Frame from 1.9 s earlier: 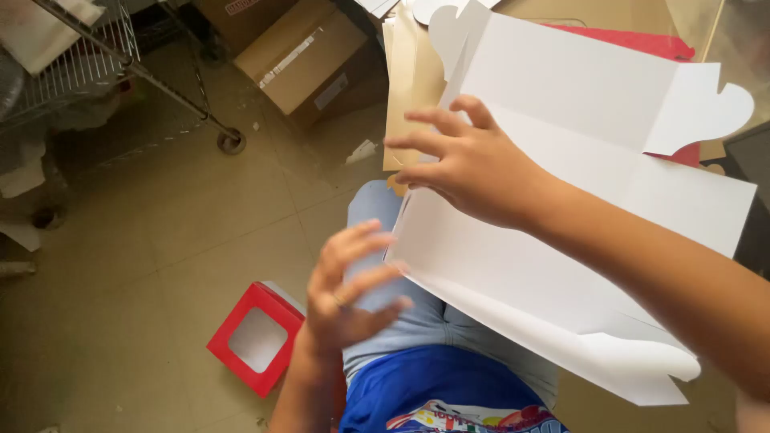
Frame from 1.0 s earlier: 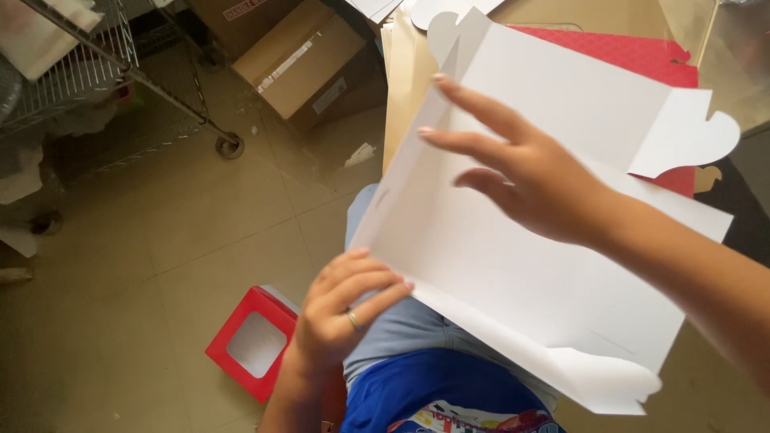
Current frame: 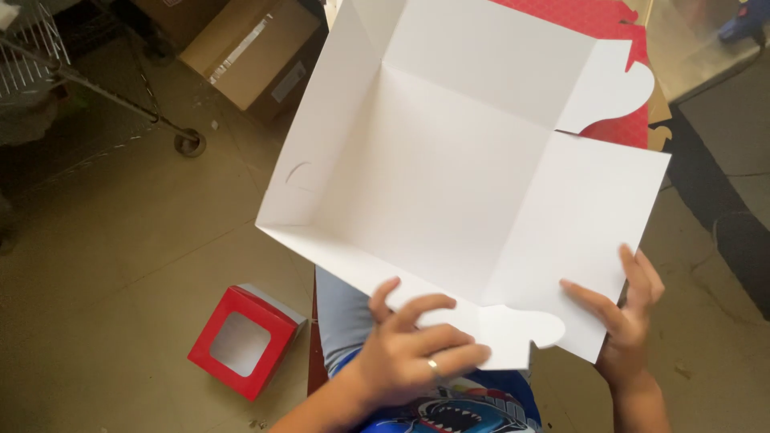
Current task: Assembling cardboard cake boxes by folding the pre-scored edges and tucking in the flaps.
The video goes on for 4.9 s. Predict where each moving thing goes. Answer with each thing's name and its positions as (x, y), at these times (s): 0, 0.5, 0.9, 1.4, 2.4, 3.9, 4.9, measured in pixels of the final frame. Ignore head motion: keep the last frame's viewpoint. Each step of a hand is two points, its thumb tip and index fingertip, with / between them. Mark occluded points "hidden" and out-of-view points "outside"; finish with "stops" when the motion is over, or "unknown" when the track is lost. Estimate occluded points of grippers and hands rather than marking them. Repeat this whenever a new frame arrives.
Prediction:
white cardboard cake box base: (439, 174) (429, 167) (427, 163) (419, 170) (405, 157) (416, 149) (422, 146)
left hand: (482, 366)/(492, 349) (426, 384)/(427, 379) (437, 362)/(436, 364) (464, 360)/(452, 356) (439, 326)/(426, 326) (430, 286)/(439, 296) (377, 293)/(370, 283)
right hand: (560, 308)/(576, 283) (552, 287)/(562, 279) (547, 295)/(561, 284) (501, 299)/(507, 274) (501, 272)/(485, 261) (474, 281)/(444, 262) (489, 274)/(472, 263)

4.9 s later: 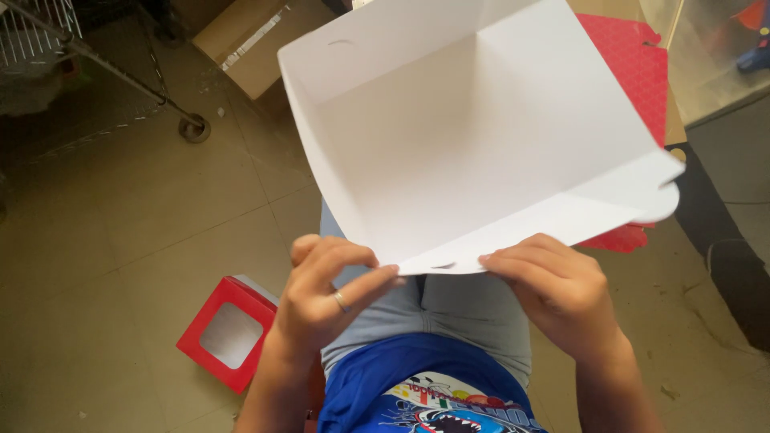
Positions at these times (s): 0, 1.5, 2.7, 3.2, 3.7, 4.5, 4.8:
white cardboard cake box base: (451, 138) (452, 125) (449, 125) (446, 123) (447, 122) (442, 124) (434, 125)
left hand: (393, 281)/(390, 269) (465, 225)/(455, 208) (486, 254)/(470, 252) (487, 251)/(476, 249) (491, 253)/(480, 252) (488, 249)/(479, 249) (485, 248)/(477, 244)
right hand: (505, 270)/(491, 258) (553, 246)/(575, 250) (505, 248)/(559, 245) (496, 240)/(554, 220) (501, 236)/(552, 225) (508, 242)/(530, 247) (507, 242)/(527, 248)

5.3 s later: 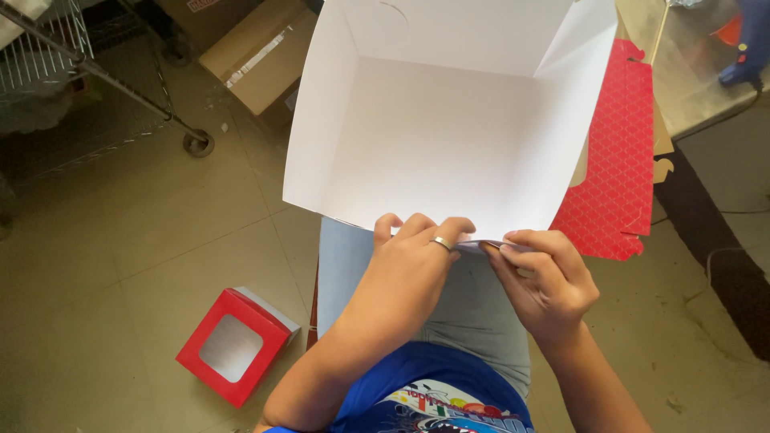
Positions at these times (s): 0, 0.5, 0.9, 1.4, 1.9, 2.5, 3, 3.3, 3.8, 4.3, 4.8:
white cardboard cake box base: (439, 132) (436, 131) (430, 126) (432, 118) (411, 110) (417, 102) (417, 105) (418, 99) (419, 101) (425, 92) (466, 101)
left hand: (457, 254)/(468, 230) (425, 251)/(449, 244) (343, 210)/(354, 195) (417, 252)/(425, 249) (503, 196)/(507, 160) (480, 176)/(496, 149) (471, 177)/(475, 157) (477, 189)/(462, 170) (483, 184)/(484, 175) (466, 274)/(487, 192) (419, 224)/(419, 225)
right hand: (491, 246)/(510, 251) (509, 255)/(531, 239) (589, 255)/(633, 236) (516, 248)/(568, 196) (443, 273)/(490, 216) (429, 274)/(458, 223) (419, 272)/(449, 220) (416, 273)/(447, 222) (423, 269)/(443, 226) (446, 240)/(523, 207) (488, 228)/(560, 189)

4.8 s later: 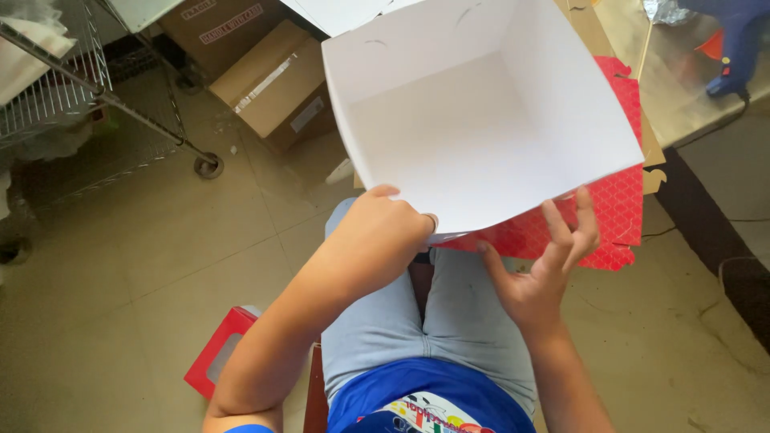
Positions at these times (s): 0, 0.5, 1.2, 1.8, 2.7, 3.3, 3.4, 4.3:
white cardboard cake box base: (457, 120) (468, 121) (475, 119) (462, 126) (452, 135) (460, 134) (442, 132) (456, 195)
left hand: (416, 237)/(416, 238) (419, 234)/(451, 213) (396, 236)/(399, 231) (393, 242)/(397, 239) (394, 239)/(398, 226) (400, 231)/(401, 221) (350, 202)/(338, 174) (317, 274)/(281, 182)
right hand: (483, 240)/(550, 202) (506, 233)/(488, 234) (489, 225)/(492, 228) (487, 239)/(485, 237) (467, 262)/(475, 255) (478, 256)/(494, 225) (536, 246)/(582, 215) (671, 246)/(685, 228)

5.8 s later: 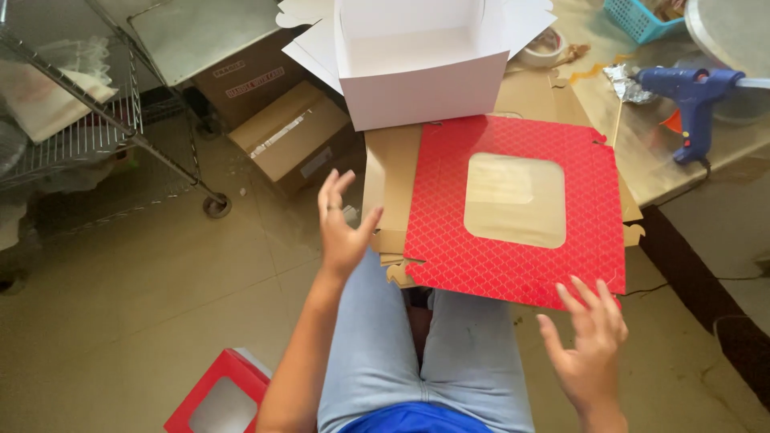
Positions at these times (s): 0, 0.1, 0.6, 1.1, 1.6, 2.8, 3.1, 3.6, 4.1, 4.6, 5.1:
red windowed cake box lid with white underside: (515, 202) (515, 202) (505, 206) (504, 206) (501, 211) (501, 210) (503, 205) (509, 204) (637, 158) (454, 249) (438, 227)
left hand: (381, 210)/(344, 173) (399, 250)/(374, 212) (431, 319)/(445, 304) (450, 298)/(475, 277) (467, 289)/(474, 275) (468, 276)/(470, 272) (468, 279)/(471, 274) (454, 292)/(483, 265) (422, 302)/(396, 272) (519, 326)/(528, 280) (505, 268)/(508, 234)
right hand: (542, 318)/(565, 284) (516, 312)/(537, 272) (512, 305)/(509, 277) (513, 306)/(506, 278) (525, 299)/(510, 280) (524, 287)/(516, 272) (522, 287)/(512, 272) (558, 292)/(540, 274) (677, 316)/(679, 319) (562, 303)/(556, 295) (535, 255)/(535, 249)

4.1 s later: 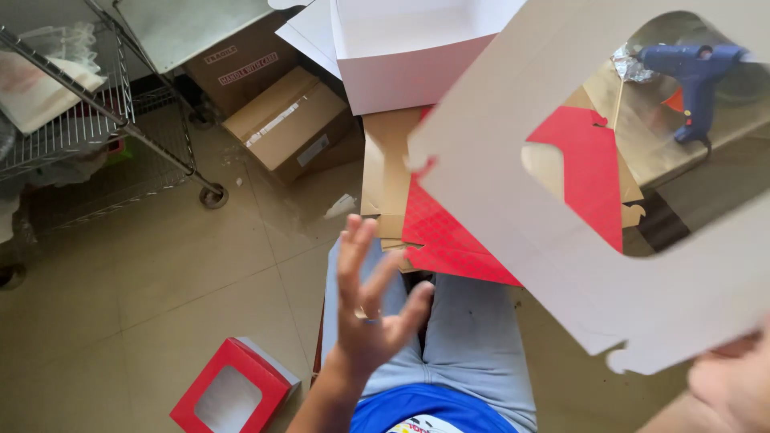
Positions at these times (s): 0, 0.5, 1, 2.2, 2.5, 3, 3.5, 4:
red windowed cake box lid with white underside: (650, 138) (459, 232) (442, 210) (433, 208) stops
left hand: (430, 286)/(405, 254) (526, 310)/(537, 263) (511, 251)/(514, 217) (502, 248)/(506, 215) (497, 247)/(505, 215) (502, 250)/(506, 216) (504, 247)/(505, 213) (495, 248)/(496, 236)
right hand: (686, 299)/(687, 302) (567, 287)/(561, 279) (542, 238)/(541, 232) (519, 238)/(541, 221) (509, 232)/(532, 216) (577, 199)/(548, 200) (582, 190)/(545, 160) (509, 175)/(522, 157)

